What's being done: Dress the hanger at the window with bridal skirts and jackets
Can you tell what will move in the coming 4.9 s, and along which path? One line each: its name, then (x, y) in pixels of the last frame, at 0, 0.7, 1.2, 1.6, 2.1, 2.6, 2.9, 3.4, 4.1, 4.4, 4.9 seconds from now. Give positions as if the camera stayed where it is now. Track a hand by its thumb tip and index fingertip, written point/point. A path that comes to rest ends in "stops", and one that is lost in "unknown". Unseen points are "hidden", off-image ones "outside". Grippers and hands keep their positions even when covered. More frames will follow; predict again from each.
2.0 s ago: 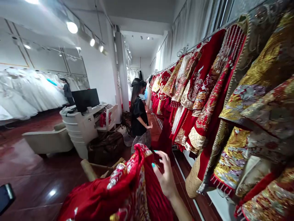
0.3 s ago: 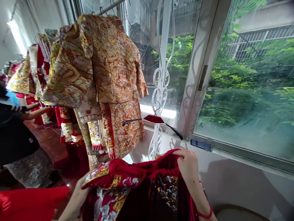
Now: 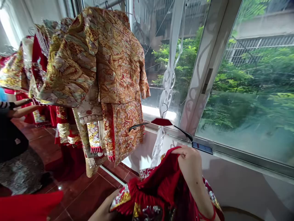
red embroidered bridal skirt: (156, 193) (152, 180) (154, 179) (151, 173) (151, 158) (165, 158) (164, 163) (163, 164) (166, 153) (171, 153) (170, 153)
left hand: (119, 208)/(124, 190) (129, 191)/(132, 178) (125, 158)/(126, 150) (118, 150)/(125, 145) (128, 127)/(134, 126) (143, 125)/(148, 126) (150, 127)/(150, 131) (144, 132)/(147, 127) (144, 128)/(147, 125) (145, 128)/(148, 124) (148, 129)/(151, 126)
right hand: (184, 159)/(168, 152) (173, 153)/(159, 148) (181, 151)/(167, 145) (174, 149)/(162, 143) (173, 141)/(163, 134) (182, 130)/(175, 121) (180, 131)/(172, 124) (186, 134)/(182, 121) (200, 132)/(191, 117) (208, 134)/(197, 123) (201, 120)/(191, 116)

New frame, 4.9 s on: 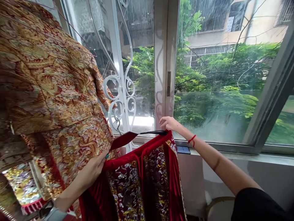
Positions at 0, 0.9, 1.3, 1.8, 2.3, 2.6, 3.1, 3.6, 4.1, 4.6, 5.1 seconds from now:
red embroidered bridal skirt: (138, 184) (135, 177) (125, 188) (122, 197) (118, 214) (119, 217) (124, 218) (122, 209) (117, 204) (123, 214) (125, 217)
left hand: (106, 158)/(112, 151) (117, 145)/(120, 139) (115, 145)/(119, 140) (87, 166)/(91, 161) (71, 186)/(72, 169) (74, 176)/(73, 161) (92, 189)/(94, 174) (129, 184)/(129, 179) (125, 192)/(128, 198) outside outside
right hand: (169, 128)/(159, 125) (162, 128)/(153, 125) (144, 140)/(134, 131) (148, 146)/(144, 144) (150, 150)/(146, 142) (155, 152)/(149, 143) (157, 148)/(149, 143) (153, 151)/(149, 141) (155, 155)/(152, 145) (118, 188)/(118, 195) (114, 187)/(115, 192)

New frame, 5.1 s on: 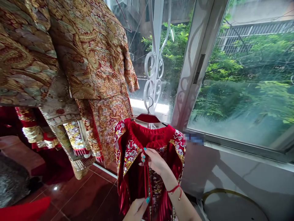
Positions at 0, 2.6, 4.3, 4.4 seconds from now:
red embroidered bridal skirt: (148, 171) (139, 168) (143, 166) (143, 166)
left hand: (148, 199)/(150, 198) (137, 174)/(136, 179) (136, 158)/(141, 160) (126, 156)/(135, 156)
right hand: (142, 149)/(141, 153) (135, 134)/(138, 141) (140, 153)/(136, 149) (141, 153)/(136, 148)

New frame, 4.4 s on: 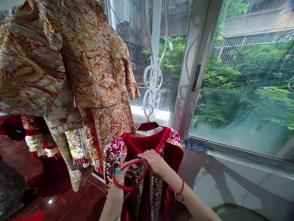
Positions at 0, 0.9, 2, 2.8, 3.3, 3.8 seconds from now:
left hand: (126, 166)/(135, 166) (131, 156)/(134, 152) (125, 157)/(126, 154) unknown
right hand: (141, 162)/(136, 157) (155, 155)/(146, 161) (153, 156)/(148, 160) (170, 147)/(171, 156) (163, 156)/(159, 153) (153, 147)/(152, 151)

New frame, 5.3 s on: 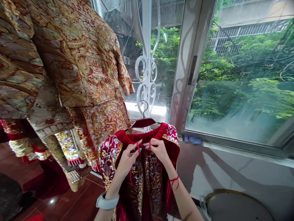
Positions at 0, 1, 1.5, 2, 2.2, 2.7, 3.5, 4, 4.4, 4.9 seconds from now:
left hand: (141, 149)/(143, 141) (135, 149)/(137, 150) (143, 152)/(145, 145) (140, 151)/(139, 149) (141, 153)/(139, 156) (130, 152)/(126, 161) (137, 153)/(141, 144) (137, 151)/(141, 149) (135, 151)/(136, 154) (131, 156)/(132, 156)
right hand: (144, 144)/(145, 150) (150, 144)/(148, 148) (147, 157)/(144, 157) (147, 150)/(146, 154) (143, 148)/(143, 153) (150, 148)/(150, 154) (150, 138)/(148, 140) (140, 149)/(138, 151) (152, 144)/(146, 147) (154, 147)/(151, 152)

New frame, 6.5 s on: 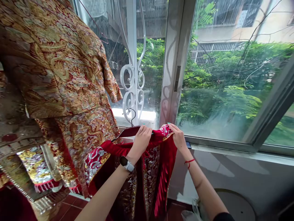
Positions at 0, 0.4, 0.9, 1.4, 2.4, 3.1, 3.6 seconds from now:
red embroidered bridal skirt: (138, 177) (130, 177) (130, 189) (132, 192) (136, 193) (139, 181) (135, 188)
left hand: (150, 133)/(151, 132) (149, 136)/(154, 134) (87, 159)/(82, 154) (91, 158)/(90, 152) (111, 150)/(113, 143) (149, 132)/(150, 134) (104, 137)/(105, 141)
right hand: (173, 134)/(166, 125) (161, 143)/(159, 130) (153, 138)/(149, 136) (156, 136)/(152, 134) (165, 139)/(164, 131) (167, 132)/(165, 133) (156, 132)/(153, 134)

